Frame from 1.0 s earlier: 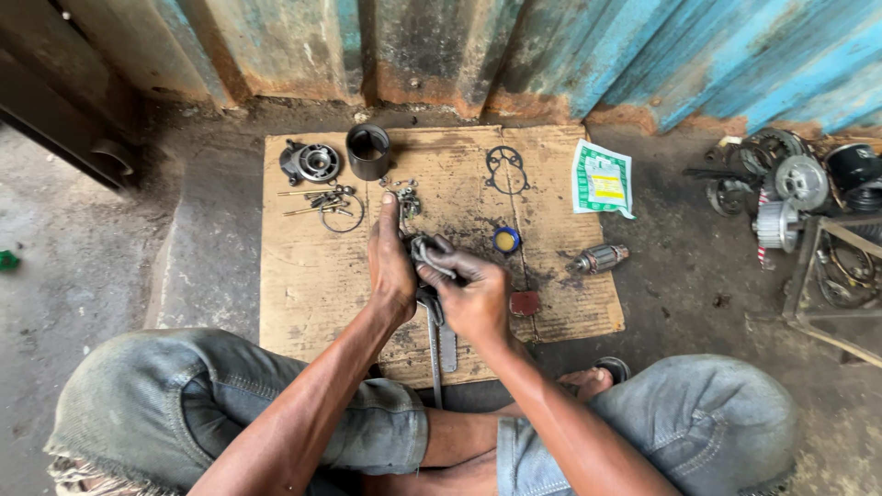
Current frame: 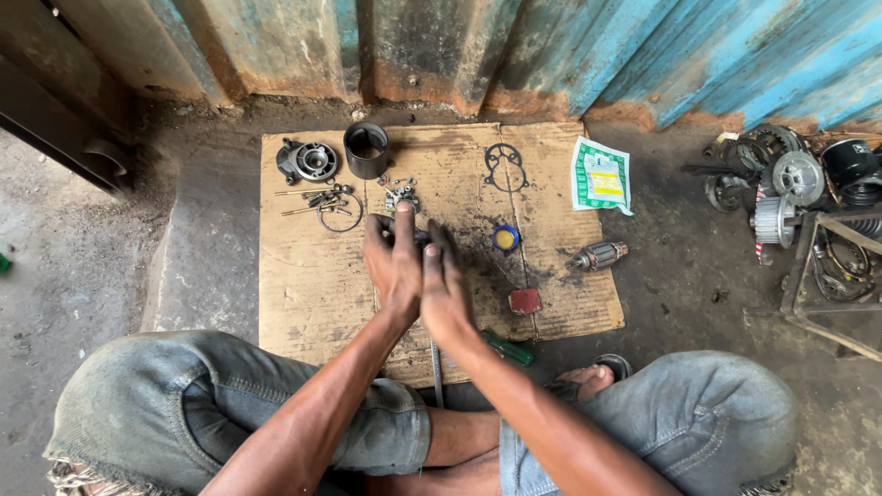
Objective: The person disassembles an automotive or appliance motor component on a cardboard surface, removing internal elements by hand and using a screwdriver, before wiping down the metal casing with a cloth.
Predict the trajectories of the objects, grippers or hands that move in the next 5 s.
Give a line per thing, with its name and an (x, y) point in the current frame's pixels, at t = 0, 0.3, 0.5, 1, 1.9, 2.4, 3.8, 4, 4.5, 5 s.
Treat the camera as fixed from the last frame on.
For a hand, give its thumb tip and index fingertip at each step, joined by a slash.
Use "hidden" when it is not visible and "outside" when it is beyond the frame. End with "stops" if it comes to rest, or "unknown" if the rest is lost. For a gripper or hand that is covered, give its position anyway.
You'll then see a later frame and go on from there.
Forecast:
metal motor casing: (405, 240) (418, 245) (413, 238) (416, 234) (411, 246) (431, 254) (424, 255) (430, 258) (438, 251) (441, 255)
grey cloth rag: (425, 242) (435, 253) (425, 246) (426, 240) (424, 255) (466, 257) (453, 258) (447, 281) (443, 280) (451, 275)
left hand: (403, 201)/(386, 219) (413, 213)/(401, 225) (399, 203)/(368, 218) (398, 208)/(389, 220) (378, 199)/(388, 210) (392, 190)/(432, 218) (402, 200)/(423, 220) (399, 199)/(406, 225) (435, 222)/(437, 234) (429, 219)/(444, 231)
right hand: (432, 241)/(434, 216) (453, 231)/(447, 211) (426, 248)/(434, 216) (423, 245)/(441, 212) (436, 251)/(446, 215) (496, 216)/(458, 207) (462, 227)/(447, 233) (451, 240)/(441, 231) (457, 230)/(447, 229) (465, 220)/(437, 219)

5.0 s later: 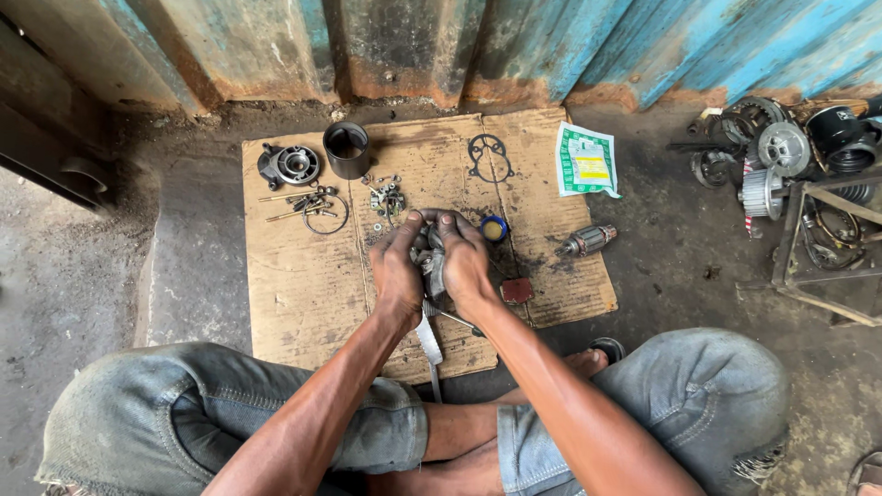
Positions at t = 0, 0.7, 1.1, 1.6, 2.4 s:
metal motor casing: (425, 254) (407, 239) (396, 229) (383, 233) (420, 263)
grey cloth rag: (436, 273) (423, 239) (410, 236) (394, 249) (438, 276)
left hand: (409, 219)/(426, 229) (396, 217)/(412, 236) (396, 213)/(405, 235) (377, 208)/(376, 226) (390, 215)/(407, 225)
right hand: (446, 217)/(417, 217) (423, 232)/(409, 225) (421, 227)/(411, 228) (399, 209)/(405, 200) (449, 225)/(416, 223)

